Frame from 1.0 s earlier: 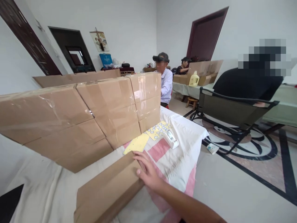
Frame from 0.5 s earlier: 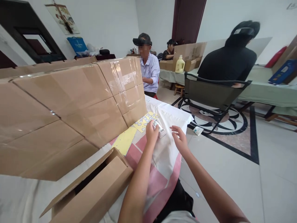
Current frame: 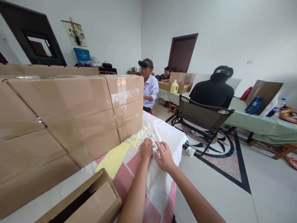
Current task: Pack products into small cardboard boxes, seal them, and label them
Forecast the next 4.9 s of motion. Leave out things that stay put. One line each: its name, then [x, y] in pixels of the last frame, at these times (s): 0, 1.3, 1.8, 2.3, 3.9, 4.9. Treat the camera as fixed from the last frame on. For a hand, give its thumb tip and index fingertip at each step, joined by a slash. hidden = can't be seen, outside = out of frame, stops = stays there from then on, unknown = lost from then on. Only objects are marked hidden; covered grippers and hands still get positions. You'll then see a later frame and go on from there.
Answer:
left hand: [150, 140]/[153, 139] [149, 139]/[152, 140] [149, 139]/[151, 139] [159, 152]/[151, 135] [154, 147]/[152, 138] [158, 149]/[151, 137]
right hand: [156, 152]/[155, 140] [156, 143]/[156, 147] [154, 147]/[156, 147] [155, 144]/[156, 144] [166, 157]/[167, 160] [163, 158]/[165, 163]

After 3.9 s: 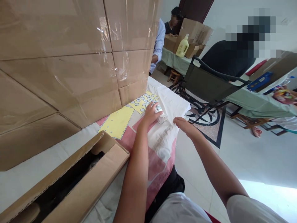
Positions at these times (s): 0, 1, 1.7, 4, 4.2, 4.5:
white tape dispenser: [160, 113] [161, 113] [161, 113] [162, 116] [165, 115] [164, 113]
left hand: [162, 113]/[159, 104] [166, 115]/[158, 102] [164, 115]/[155, 102] [164, 116]/[161, 108] [166, 123]/[171, 117] [169, 121]/[175, 119]

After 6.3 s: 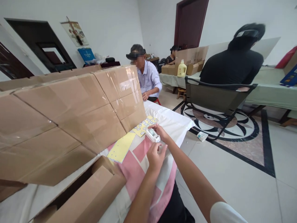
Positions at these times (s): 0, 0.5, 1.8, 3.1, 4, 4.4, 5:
left hand: [163, 144]/[162, 146] [157, 147]/[154, 145] [159, 143]/[156, 146] [160, 143]/[159, 138] [159, 144]/[159, 139] [160, 144]/[157, 143] [159, 145]/[156, 142]
right hand: [156, 123]/[149, 129] [156, 122]/[149, 128] [152, 125]/[149, 129] [152, 125]/[149, 129] [153, 125]/[150, 129] [156, 129]/[155, 129] [155, 136]/[154, 134]

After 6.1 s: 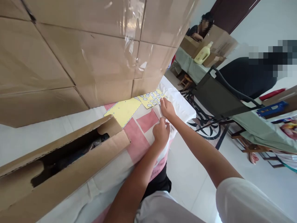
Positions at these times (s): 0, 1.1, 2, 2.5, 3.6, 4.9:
small brown cardboard box: [63, 170] [63, 170] [63, 170] [63, 170] [86, 162] [95, 151]
white tape dispenser: [160, 113] [166, 114] [166, 116] [167, 117] [179, 136] hidden
strip of clear tape: hidden hidden [166, 122] [169, 125] [125, 146] [111, 128]
left hand: [166, 124]/[165, 123] [168, 124]/[165, 126] [169, 124]/[166, 125] [169, 127]/[167, 126] [76, 172]/[82, 148] [94, 172]/[98, 149]
right hand: [161, 98]/[161, 105] [168, 118]/[171, 124] [166, 119]/[167, 123] [167, 121]/[168, 125] [120, 158]/[112, 116] [99, 143]/[107, 112]

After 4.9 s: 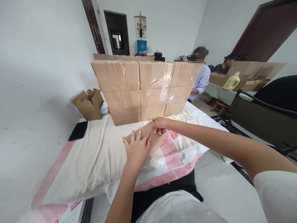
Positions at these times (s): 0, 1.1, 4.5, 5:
right hand: [150, 130]/[152, 120] [158, 133]/[158, 130] [190, 119]/[189, 121] [195, 115]/[195, 118]

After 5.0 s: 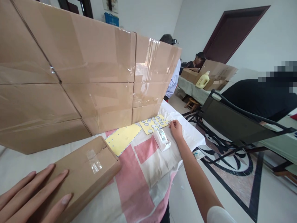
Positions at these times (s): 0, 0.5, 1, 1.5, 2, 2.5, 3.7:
small brown cardboard box: hidden hidden [65, 176] [70, 174] [70, 173] [70, 172] [73, 196]
small blue-edged label sticker: [170, 123] [173, 114] [119, 144] [114, 152] [115, 154] [113, 153] hidden
right hand: [171, 121]/[171, 124] [173, 113]/[173, 116] [120, 143]/[121, 142] [117, 155]/[114, 150] [119, 156]/[115, 154] [118, 158]/[111, 153] [130, 141]/[116, 159]

